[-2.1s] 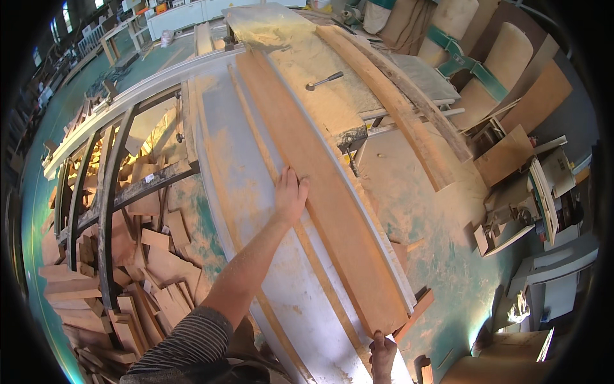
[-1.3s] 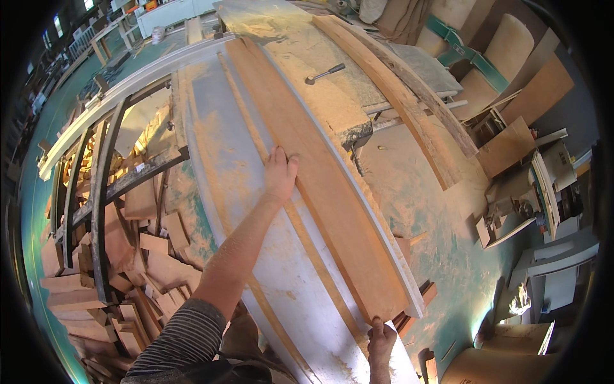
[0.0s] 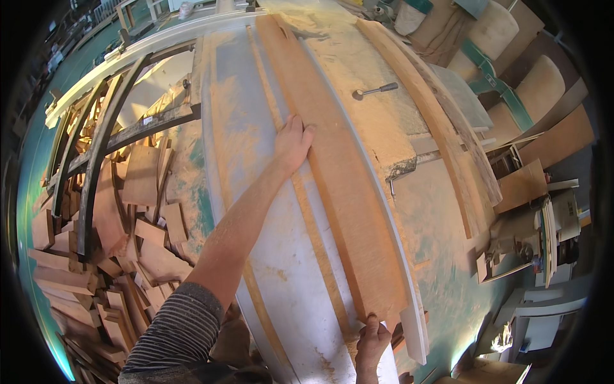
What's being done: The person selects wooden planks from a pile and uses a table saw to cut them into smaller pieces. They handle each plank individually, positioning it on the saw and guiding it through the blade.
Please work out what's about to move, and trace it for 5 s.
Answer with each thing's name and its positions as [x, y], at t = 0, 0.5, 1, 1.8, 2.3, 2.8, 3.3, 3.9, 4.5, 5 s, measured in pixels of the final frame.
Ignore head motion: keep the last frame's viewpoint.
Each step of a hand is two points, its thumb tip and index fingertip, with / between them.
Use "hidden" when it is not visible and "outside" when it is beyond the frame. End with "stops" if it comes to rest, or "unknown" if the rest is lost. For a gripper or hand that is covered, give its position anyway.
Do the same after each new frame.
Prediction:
long thick wooden plank: [331, 144] [322, 126] [325, 114] [318, 96] [312, 88] [305, 78] [300, 74] [293, 69] [288, 64] [280, 60]
saw's sliding table with metal frame: [278, 211] [274, 189] [270, 164] [269, 149] [263, 140] [262, 130] [259, 127] [254, 122] [247, 112] [244, 107]
left hand: [312, 127]/[303, 126] [309, 118]/[303, 115] [315, 117]/[304, 112] [307, 102]/[300, 98] [303, 91]/[297, 90] [297, 82]/[291, 82] [290, 84]/[292, 80] [284, 74]/[286, 71] [280, 67]/[280, 65] [275, 60]/[277, 59]
right hand: [374, 315]/[363, 333] [377, 299]/[367, 317] [381, 294]/[372, 310] [381, 273]/[372, 290] [379, 264]/[372, 283] [373, 243]/[362, 253] [367, 233]/[360, 252] [363, 219]/[352, 245] [349, 212]/[337, 234] [341, 197]/[330, 219]

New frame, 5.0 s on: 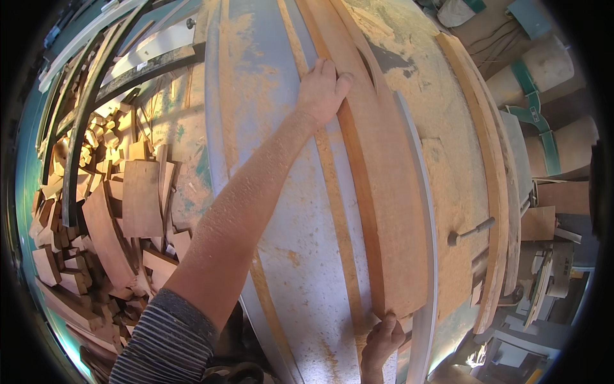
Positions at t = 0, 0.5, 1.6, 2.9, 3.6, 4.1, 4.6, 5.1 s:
long thick wooden plank: [359, 99] [350, 82] [345, 69] [343, 86] [342, 71] [339, 61] [337, 54] [333, 47]
saw's sliding table with metal frame: [286, 154] [281, 138] [288, 136] [298, 226] [290, 212] [286, 207] [282, 197] [279, 187]
left hand: [342, 83]/[344, 80] [339, 62]/[328, 61] [329, 43]/[317, 45] [359, 176]/[342, 134] [361, 165]/[339, 122] [360, 151]/[340, 110] [354, 135]/[335, 98] [348, 122]/[332, 88]
right hand: [394, 312]/[379, 328] [393, 297]/[378, 314] [384, 260]/[367, 274] [357, 222]/[345, 230] [361, 212]/[349, 218] [358, 202]/[348, 205] [360, 184]/[343, 207] [356, 166]/[340, 193]

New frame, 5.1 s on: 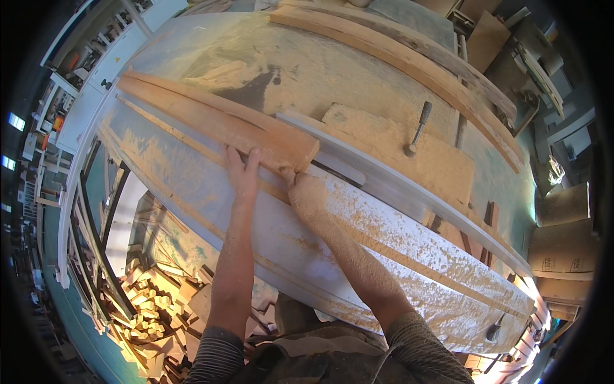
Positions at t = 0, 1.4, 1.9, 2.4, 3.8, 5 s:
long thick wooden plank: [209, 118] [179, 110] [151, 110] stops
thin wooden offcut strip: hidden [202, 98] [178, 94] [184, 93] [167, 80] [170, 218]
saw's sliding table with metal frame: [263, 219] [231, 199] [188, 171] [174, 158] [174, 165] [181, 251]
left hand: [257, 150]/[234, 140] [228, 138]/[213, 133] [194, 178]/[186, 174] [186, 173]/[178, 170] [187, 169]/[176, 165] [174, 284]/[189, 270]
right hand: [283, 169]/[296, 188] [242, 168]/[257, 181] [199, 91]/[212, 89] [193, 97]/[205, 94] [163, 81]/[184, 77] [390, 339]/[395, 323]

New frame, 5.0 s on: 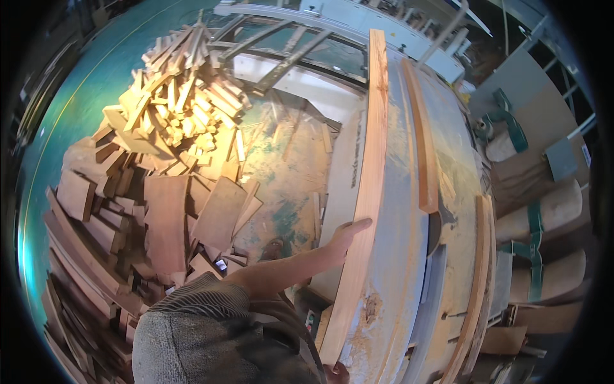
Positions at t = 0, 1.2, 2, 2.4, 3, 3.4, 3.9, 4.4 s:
long thick wooden plank: [423, 134] [423, 134] [423, 134] [423, 134] [420, 145] [416, 143] [402, 130] [404, 136]
saw's sliding table with metal frame: [398, 226] [398, 226] [398, 226] [417, 173] [411, 181] [416, 178] [402, 168] [402, 166]
left hand: [364, 219]/[369, 224] [231, 165]/[224, 158] [329, 157]/[328, 147] [392, 137]/[403, 126] [409, 133]/[423, 135] [407, 130]/[420, 128] [391, 125]/[401, 125] [388, 151]/[398, 154]
right hand: [321, 369]/[330, 365] [268, 212]/[270, 206] [314, 291]/[308, 293] [337, 311]/[334, 304] [349, 320]/[340, 315] [352, 318]/[338, 312] [351, 324]/[337, 321] [352, 328]/[339, 323]

